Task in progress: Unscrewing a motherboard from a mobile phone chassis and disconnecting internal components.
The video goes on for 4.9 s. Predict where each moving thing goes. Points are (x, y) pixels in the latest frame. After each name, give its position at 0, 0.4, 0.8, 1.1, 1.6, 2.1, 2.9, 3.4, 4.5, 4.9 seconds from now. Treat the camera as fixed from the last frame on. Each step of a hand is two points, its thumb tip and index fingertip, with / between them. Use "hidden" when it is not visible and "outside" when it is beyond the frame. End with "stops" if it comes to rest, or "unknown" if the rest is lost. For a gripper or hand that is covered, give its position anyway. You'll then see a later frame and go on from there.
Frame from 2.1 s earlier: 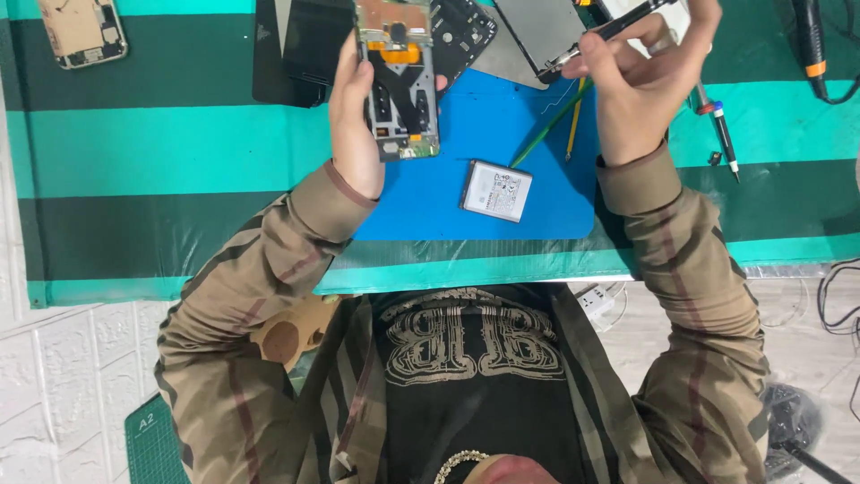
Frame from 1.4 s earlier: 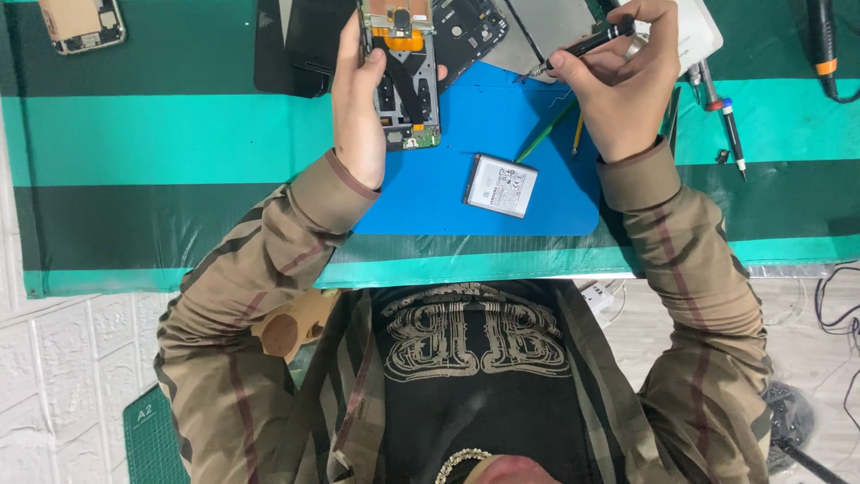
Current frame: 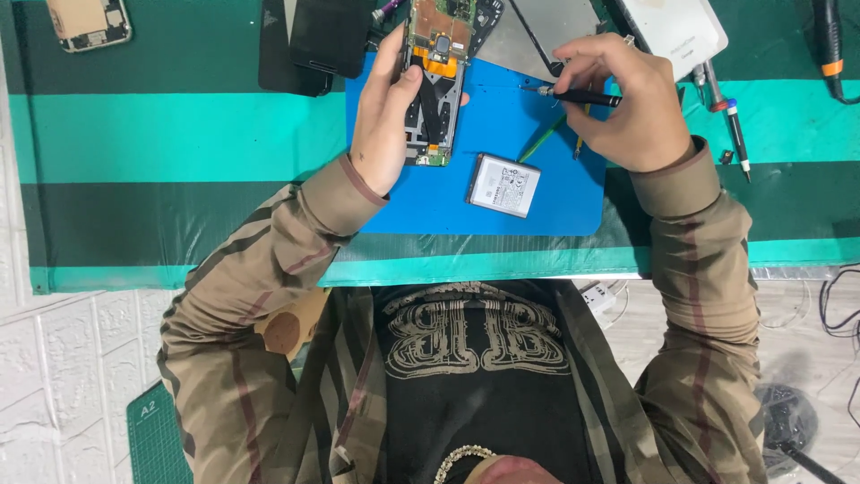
opened phone chassis with motherboard: (437, 74) (438, 77) (439, 77) (440, 76) (441, 77) (443, 76) (465, 88) (501, 130) (508, 128) (508, 128)
black precision screwdriver: (575, 95) (577, 96) (574, 98) (572, 95) (571, 92) (569, 101) (631, 73) (645, 100) (519, 170) (517, 168)
small metal bracket: hidden hidden hidden hidden hidden hidden (443, 88) (477, 131) (483, 137) hidden
left hand: (411, 70)/(417, 22) (413, 72)/(420, 23) (415, 73)/(422, 23) (415, 74)/(424, 24) (417, 74)/(425, 26) (418, 77)/(424, 27) (441, 105)/(457, 39) (479, 152)/(494, 83) (477, 142)/(503, 95) (477, 144)/(500, 95)
right hand: (566, 99)/(558, 55) (561, 99)/(568, 42) (561, 94)/(569, 42) (565, 86)/(571, 40) (567, 87)/(571, 41) (555, 101)/(554, 58) (598, 92)/(648, 17) (640, 104)/(695, 37) (505, 143)/(502, 134) (504, 140)/(490, 128)

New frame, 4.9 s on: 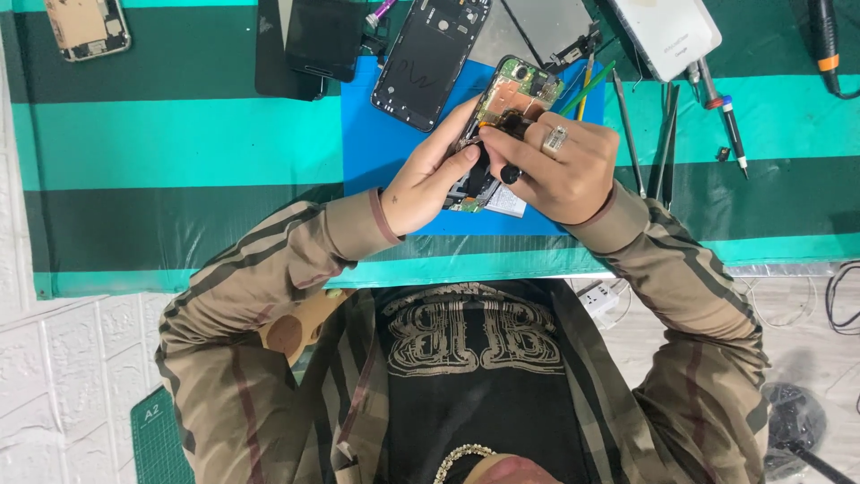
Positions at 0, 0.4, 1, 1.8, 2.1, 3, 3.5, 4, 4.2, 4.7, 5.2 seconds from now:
opened phone chassis with motherboard: (500, 128) (499, 130) (499, 132) (396, 51) (418, 61) (435, 70) (424, 73) (405, 46) (401, 39) (333, 15) (399, 45)
black precision screwdriver: (508, 168) (509, 167) (509, 165) (527, 90) (521, 106) (587, 434) (562, 69) (553, 57) (551, 50) (580, 29) (726, 20)
black phone back cover: (431, 58) (431, 58) (431, 58) (431, 58) (431, 58) (431, 58) (431, 58) (431, 58) (431, 58) (404, 12) (401, 18)
grey phone display panel: (544, 26) (544, 26) (544, 26) (544, 26) (544, 26) (544, 26) (544, 26) (544, 26) (520, 0) (520, 1) (546, 2)
left hand: (470, 144)/(491, 96) (467, 147)/(492, 96) (470, 151)/(492, 98) (367, 57)/outside (386, 66)/(394, 1) (382, 65)/(422, 12) (390, 54)/(416, 13) (367, 47)/outside (363, 47)/outside (239, 5)/outside (333, 40)/outside
right hand: (495, 140)/(480, 128) (499, 144)/(491, 129) (504, 135)/(481, 125) (518, 80)/(499, 75) (518, 89)/(491, 80) (580, 442)/outside (535, 83)/(549, 55) (530, 57)/(534, 31) (523, 46)/(533, 25) (543, 22)/(560, 4) outside/(679, 6)

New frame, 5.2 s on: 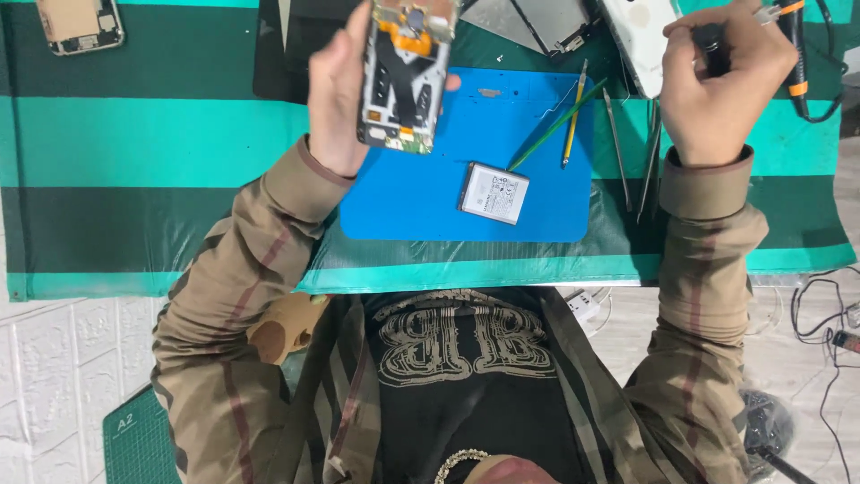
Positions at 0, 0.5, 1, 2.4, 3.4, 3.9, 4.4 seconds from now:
opened phone chassis with motherboard: (406, 56) (439, 97) (482, 125) (491, 131) (470, 115) stops
black precision screwdriver: (709, 48) (632, 73) (558, 153) (608, 97) hidden hidden (633, 99)
yellow pry tool: (574, 118) (574, 118) (574, 118) (574, 118) (574, 118) (592, 89) (686, 73)
left hand: (342, 49)/outside (414, 86)/(432, 43) (452, 133)/(460, 77) (462, 142)/(469, 86) (457, 126)/(459, 73) (456, 128)/(461, 75) (448, 124)/(458, 73)
right hand: (685, 28)/(667, 33) (609, 59)/(598, 61) (540, 128)/(535, 113) (607, 113)/(569, 95) (584, 112)/(611, 116) (585, 124)/(607, 124) (688, 106)/(665, 98)

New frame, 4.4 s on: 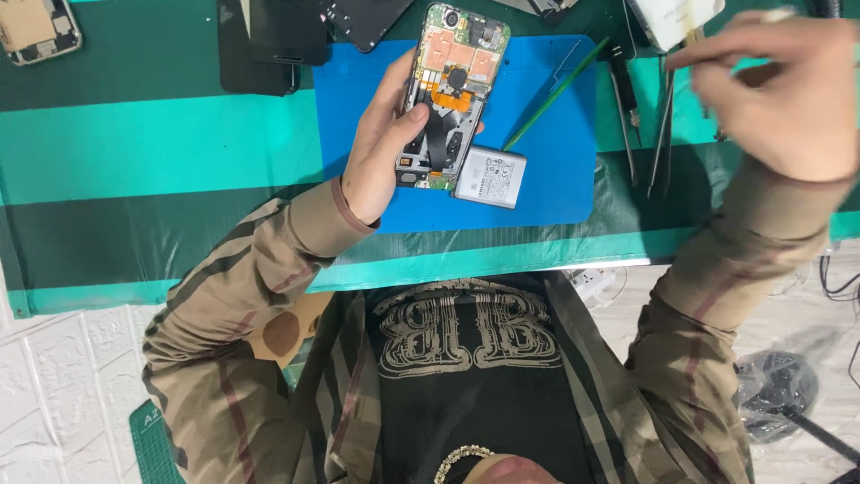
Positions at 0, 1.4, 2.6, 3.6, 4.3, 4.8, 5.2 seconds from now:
opened phone chassis with motherboard: (450, 98) (493, 158) (494, 157) (471, 121) (420, 94) (405, 82) (428, 90)
yellow pry tool: (691, 27) hidden (603, 99) (671, 46) (634, 118) (597, 117) (597, 117)
metal tweezers: (662, 134) (662, 134) (662, 134) (662, 134) (662, 134) (662, 134) (748, 115)
left hand: (421, 109)/(432, 48) (469, 171)/(502, 113) (469, 168)/(500, 109) (443, 127)/(456, 61) (398, 84)/(392, 29) (377, 80)/(382, 22) (370, 102)/(411, 35)
right hand: (699, 62)/(671, 55) (573, 137)/(606, 132) (561, 123)/(593, 93) (619, 45)/(632, 23) (582, 139)/(588, 52) (663, 77)/(695, 88) (694, 106)/(707, 35)

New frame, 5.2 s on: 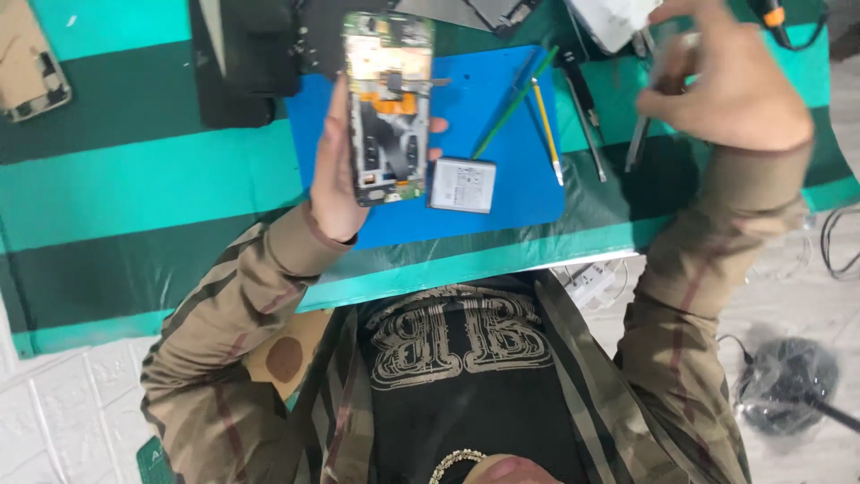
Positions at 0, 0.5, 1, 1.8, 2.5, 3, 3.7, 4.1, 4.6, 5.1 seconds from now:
opened phone chassis with motherboard: (390, 108) (416, 128) (432, 138) (435, 145) (435, 145) (435, 147) (451, 153) (433, 140) (417, 116) (407, 125)
metal tweezers: (652, 101) (543, 64) (464, 138) (456, 138) (467, 142) (468, 145) (494, 145) (478, 133) (482, 141) (483, 142)
left hand: (334, 122)/(370, 59) (396, 162)/(373, 62) (406, 160)/(425, 97) (410, 154)/(434, 99) (415, 162)/(439, 103) (418, 167)/(439, 107) (435, 191)/(436, 105) (444, 187)/(418, 95) (438, 172)/(418, 112) (412, 170)/(389, 81)
right hand: (651, 100)/(652, 33) (571, 95)/(584, 64) (485, 147)/(476, 108) (497, 147)/(470, 109) (487, 149)/(482, 112) (488, 148)/(483, 117) (506, 167)/(514, 129) (441, 144)/(449, 141) (441, 141)/(445, 143) (433, 141)/(440, 139)

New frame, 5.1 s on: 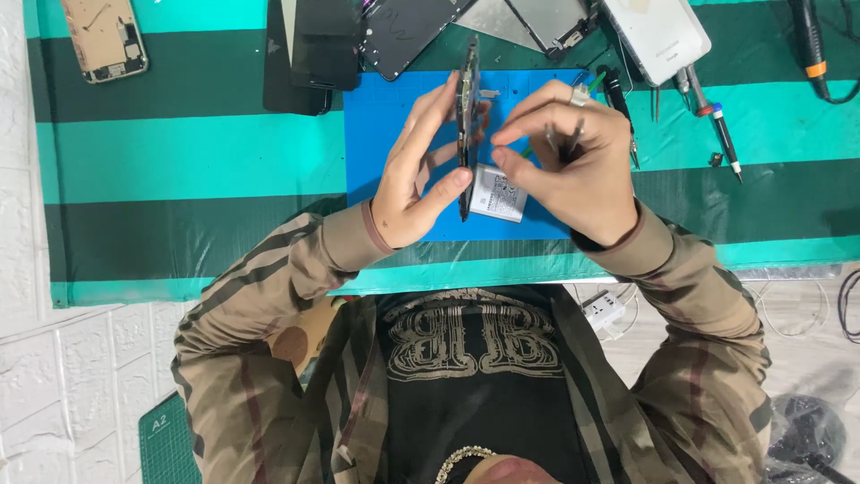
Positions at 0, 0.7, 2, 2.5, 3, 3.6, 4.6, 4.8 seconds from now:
opened phone chassis with motherboard: (468, 128) (480, 137) (486, 142) (490, 148) (490, 141) (490, 139) (486, 140) (483, 140)
metal tweezers: (564, 141) (550, 154) (543, 153) (540, 140) (539, 143) (534, 176) (557, 168) (575, 154)
left hand: (466, 170)/(456, 85) (474, 181)/(477, 102) (472, 188)/(484, 109) (471, 187)/(488, 112) (474, 187)/(491, 117) (485, 195)/(496, 127) (481, 188)/(484, 110) (472, 180)/(479, 103)
right hand: (487, 146)/(495, 144) (484, 154)/(498, 143) (483, 159)/(496, 148) (492, 143)/(525, 143) (486, 164)/(504, 140) (493, 177)/(513, 156) (513, 154)/(514, 140) (514, 140)/(521, 136)

